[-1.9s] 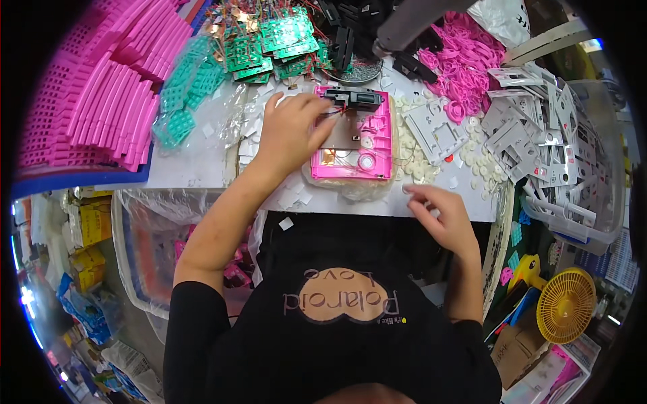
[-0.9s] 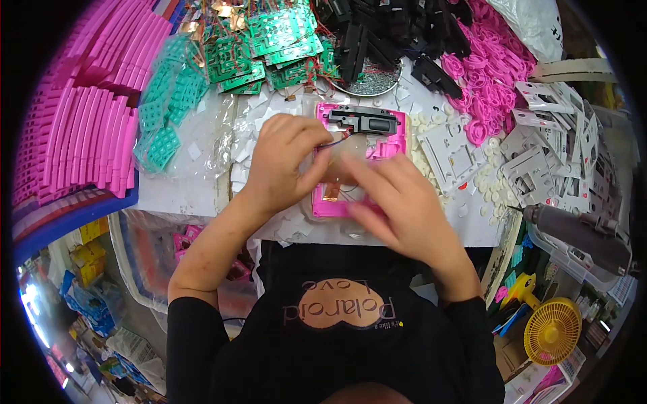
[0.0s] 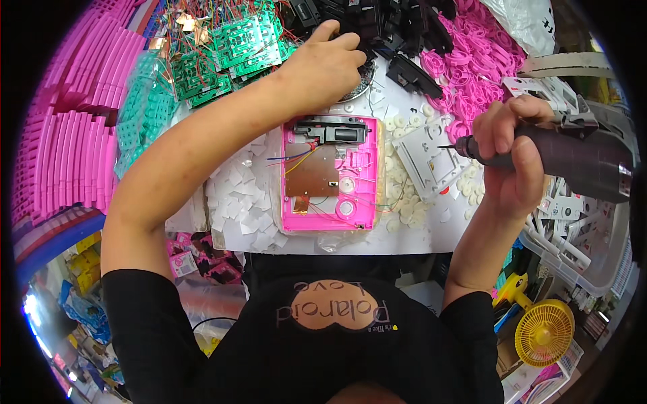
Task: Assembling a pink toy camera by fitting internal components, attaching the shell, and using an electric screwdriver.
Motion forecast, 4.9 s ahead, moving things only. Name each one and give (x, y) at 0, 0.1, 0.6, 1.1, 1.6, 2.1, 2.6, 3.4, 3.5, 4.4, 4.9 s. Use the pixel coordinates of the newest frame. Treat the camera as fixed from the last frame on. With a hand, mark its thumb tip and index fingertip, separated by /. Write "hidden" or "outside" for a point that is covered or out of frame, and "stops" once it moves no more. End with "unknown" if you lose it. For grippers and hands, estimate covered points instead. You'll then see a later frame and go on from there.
pink toy panel with circuit board: (330, 174) (330, 174) (330, 174) (330, 174) (330, 174) (330, 174) (331, 177) (204, 263) (203, 269) hidden hidden
gray electric screwdriver: (556, 157) (553, 156) (536, 168) (515, 190) (506, 129) (483, 107) (556, 108) (529, 82) (509, 66) (539, 135) (539, 135)
left hand: (341, 83)/(336, 82) (350, 77)/(344, 77) (351, 140)/(352, 134) (339, 161)/(340, 156) (337, 148)/(343, 135) (336, 152)/(342, 134) (342, 145)/(356, 114) (189, 270)/(190, 269) (193, 278)/(198, 279) (342, 83)/(303, 67) (340, 60)/(304, 36)
right hand: (520, 148)/(515, 94) (512, 145)/(505, 91) (511, 163)/(503, 108) (472, 211)/(469, 143) (417, 98)/(430, 70) (354, 98)/(380, 95) (558, 92)/(542, 42) (527, 61)/(512, 39) (506, 43)/(492, 26) (412, 66)/(412, 37) (355, 38)/outside

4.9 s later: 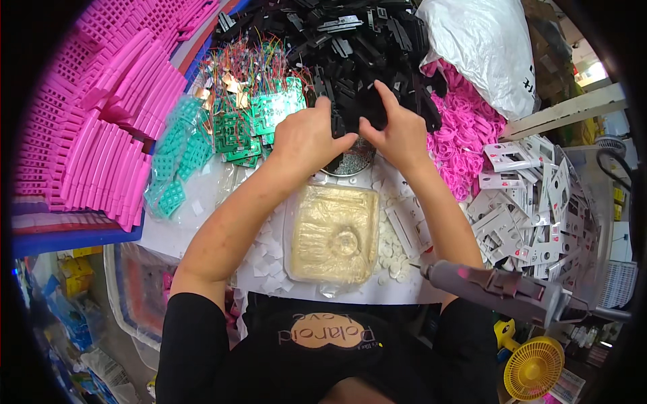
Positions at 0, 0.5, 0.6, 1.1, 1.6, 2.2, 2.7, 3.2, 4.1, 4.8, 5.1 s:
gray electric screwdriver: (490, 288) (490, 288) (490, 288) (490, 288) (490, 288) (490, 288) (490, 288) (499, 182) (517, 195) (486, 178) (516, 176)
black plastic slot mechanism: (337, 129) (323, 122) (317, 112) (319, 110) (309, 115) hidden hidden hidden hidden hidden hidden
left hand: (348, 140)/(322, 116) (327, 115)/(310, 95) (314, 95)/(318, 92) (308, 84)/(340, 98) (307, 90)/(346, 98) (361, 78)/(380, 53) (287, 165)/(288, 153) (238, 272)/(237, 264) (245, 302)/(244, 294) (201, 184)/(197, 180) (227, 170)/(224, 165)
right hand: (361, 122)/(379, 79) (374, 82)/(392, 59) (375, 74)/(395, 54) (382, 65)/(398, 44) (380, 117)/(377, 87) (392, 97)/(389, 68) (503, 227)/(519, 183) (461, 180)/(473, 149) (472, 228)/(522, 217) (438, 196)/(454, 156) (451, 199)/(477, 170)

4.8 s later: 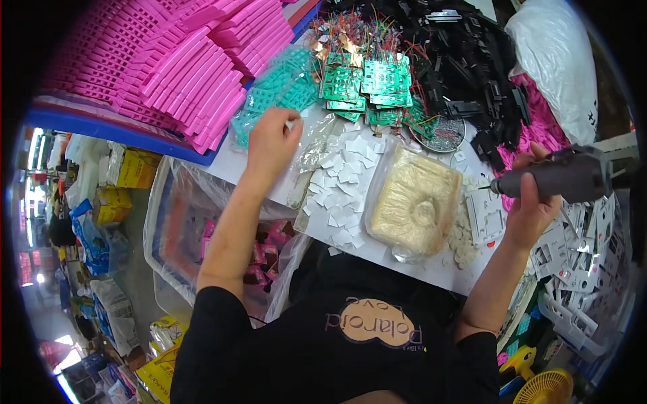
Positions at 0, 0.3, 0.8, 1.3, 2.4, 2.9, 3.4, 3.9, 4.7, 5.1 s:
gray electric screwdriver: (554, 179) (575, 189) (580, 265) stops
left hand: (299, 123)/(295, 119) (330, 116)/(327, 111) (406, 235)/(409, 229) (422, 242)/(426, 234) (403, 245)/(419, 221) (379, 179)/(384, 159) (303, 103)/(290, 94) (360, 192)/(361, 186) (303, 107)/(294, 102) (301, 111)/(293, 100)
right hand: (523, 173)/(537, 145) (527, 187)/(550, 166) (526, 161)/(532, 147) (550, 221)/(545, 219) (433, 210)/(440, 201) (420, 247)/(431, 221) (427, 247)/(434, 228) (551, 249)/(565, 239) (557, 238)/(565, 227) (555, 241)/(564, 232)

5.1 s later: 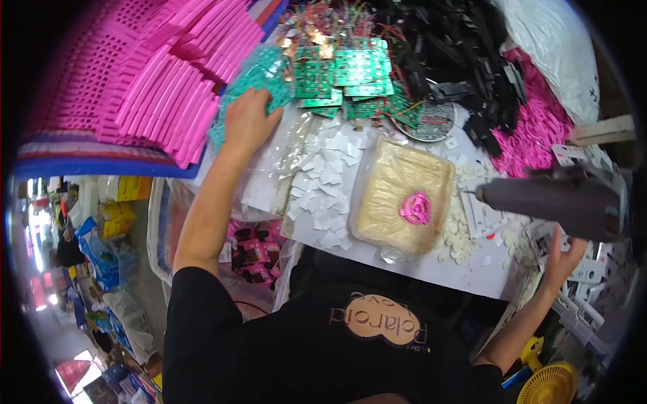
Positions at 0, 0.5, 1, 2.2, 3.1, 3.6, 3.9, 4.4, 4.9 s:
gray electric screwdriver: (554, 202) (568, 162) (575, 178) (576, 220) stops
pink shell with keypad holes: hidden hidden hidden (185, 2) (357, 192) (395, 197) (389, 193) (386, 171) (402, 184)
white printed faceplate: (483, 214) (483, 214) (483, 214) (560, 156) (432, 258) (365, 292) (366, 265) (365, 216) (346, 203)
left hand: (277, 111)/(268, 101) (276, 112)/(269, 99) (394, 238)/(412, 218) (173, 13)/(160, 20) (307, 212)/(292, 153) (341, 181)/(375, 192) (313, 192)/(357, 196) (321, 192)/(321, 152) (317, 194)/(304, 143)
right hand: (560, 229)/(569, 220) (522, 174)/(529, 153) (510, 187)/(523, 152) (581, 192)/(581, 178) (425, 175)/(388, 185) (313, 285)/(310, 257) (283, 292)/(267, 275) (395, 239)/(406, 202) (410, 223)/(404, 190)

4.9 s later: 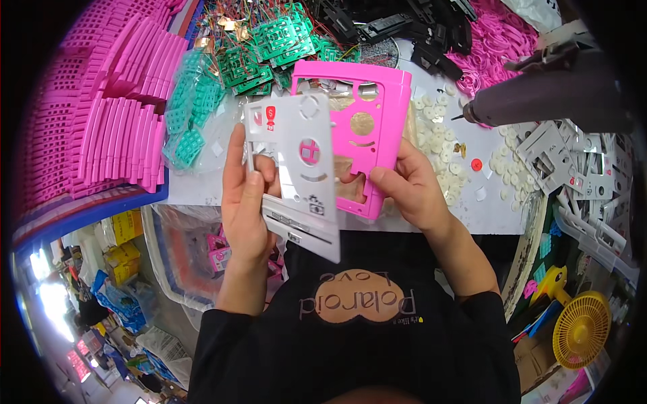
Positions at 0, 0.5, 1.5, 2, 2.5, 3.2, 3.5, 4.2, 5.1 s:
pink shell with keypad holes: (349, 136) (339, 147) (338, 152) (317, 151) (330, 166) (330, 161) (335, 178) (350, 121) (366, 148)
white printed faceplate: (293, 174) (308, 166) (320, 174) (304, 165) (323, 179) (320, 174) (326, 193) (337, 149) (362, 146)
left hand: (262, 175)/(238, 129) (272, 172)/(253, 130) (283, 191)/(260, 146) (258, 171)/(269, 149) (261, 127)/(285, 129) (256, 179)/(286, 176) (244, 131)/(282, 142) (245, 113)/(273, 101) (357, 209)/(370, 169)
right hand: (370, 176)/(355, 142) (362, 187)/(346, 155) (353, 199)/(340, 156) (351, 223)/(338, 164) (355, 233)/(351, 172) (351, 231)/(352, 172) (357, 244)/(353, 194) (396, 159)/(407, 119) (418, 203)/(400, 176)

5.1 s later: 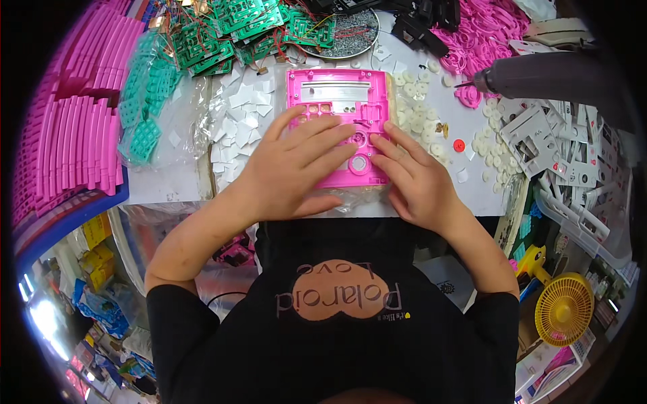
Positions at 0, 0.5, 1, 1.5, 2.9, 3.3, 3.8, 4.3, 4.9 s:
gray electric screwdriver: (554, 77) (554, 77) (554, 77) (554, 77) (553, 100) (559, 112) (553, 113) (520, 161) (493, 154)
small white plastic disc: hidden (403, 75) (388, 186) (350, 153) (359, 134) (358, 131) (356, 127) hidden hidden
left hand: (330, 196)/(343, 152) (342, 188)/(350, 151) (378, 191)/(375, 185) (357, 176)/(349, 172) (335, 163)/(356, 144) (342, 135)/(359, 125) (356, 40)/(342, 37) (359, 155)/(357, 150) (353, 157)/(352, 136)
right hand: (396, 186)/(376, 158) (407, 80)/(408, 71) (390, 194)/(392, 177) (370, 160)/(377, 155) (586, 94)/(550, 30) (555, 100)/(524, 36) (518, 91)/(511, 43) (445, 170)/(462, 102) (389, 148)/(406, 113)

